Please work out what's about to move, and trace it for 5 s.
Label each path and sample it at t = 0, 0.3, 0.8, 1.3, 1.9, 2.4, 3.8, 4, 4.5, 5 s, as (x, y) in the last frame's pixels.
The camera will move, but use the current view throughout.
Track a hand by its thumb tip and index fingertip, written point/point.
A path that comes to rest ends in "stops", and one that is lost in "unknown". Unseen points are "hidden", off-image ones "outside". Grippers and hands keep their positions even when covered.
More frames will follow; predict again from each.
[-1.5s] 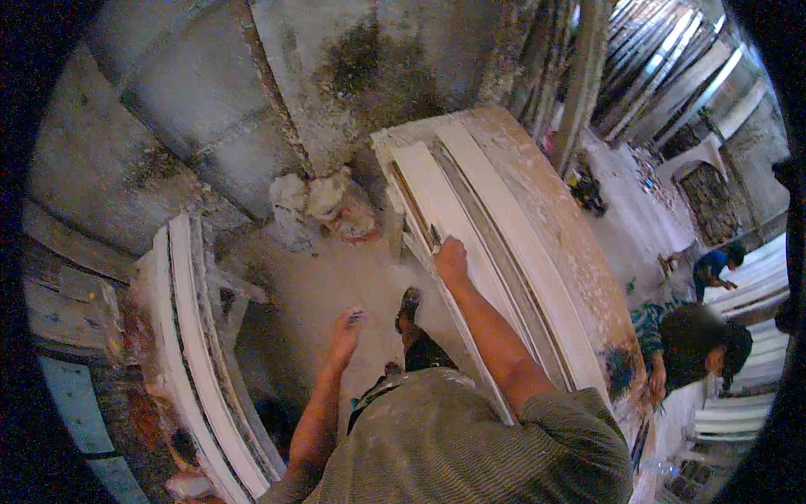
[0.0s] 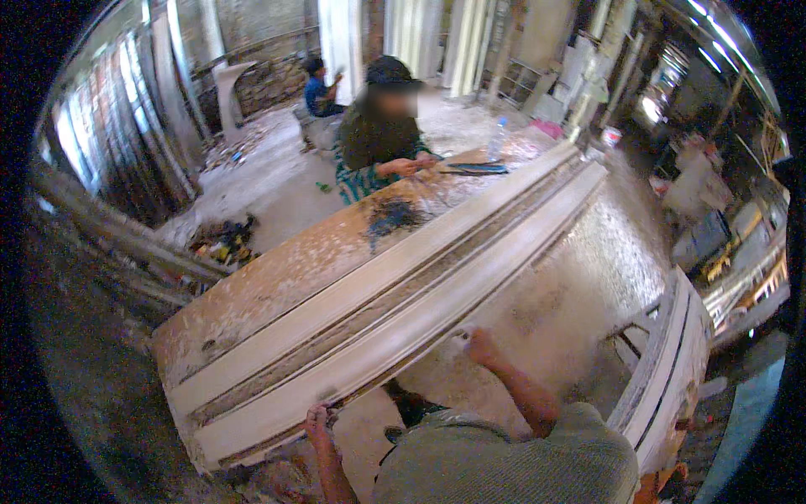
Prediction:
long white plaster molding: (390, 267) (390, 267) (469, 215) (469, 212) (540, 205) (535, 212) (471, 281) (472, 282) (437, 308) (433, 298)
long white plaster molding: (413, 323) (413, 323) (413, 323) (413, 323) hidden hidden hidden hidden hidden (438, 307)
left hand: (323, 407)/(324, 403) (321, 362)/(322, 357) (300, 335)/(303, 343) (303, 327)/(300, 337) (366, 307)/(355, 325) (398, 323)/(386, 343) (351, 381)/(352, 381) (350, 386)/(350, 384) (351, 385)/(348, 393) (339, 369)/(325, 385)
right hand: (453, 338)/(452, 334) (499, 294)/(498, 290) (502, 212)/(500, 204) (504, 203)/(502, 203) (542, 220)/(543, 221) (545, 244)/(541, 241) (544, 249)/(531, 241) (545, 248)/(533, 241) (549, 244)/(534, 235) (550, 226)/(540, 225)

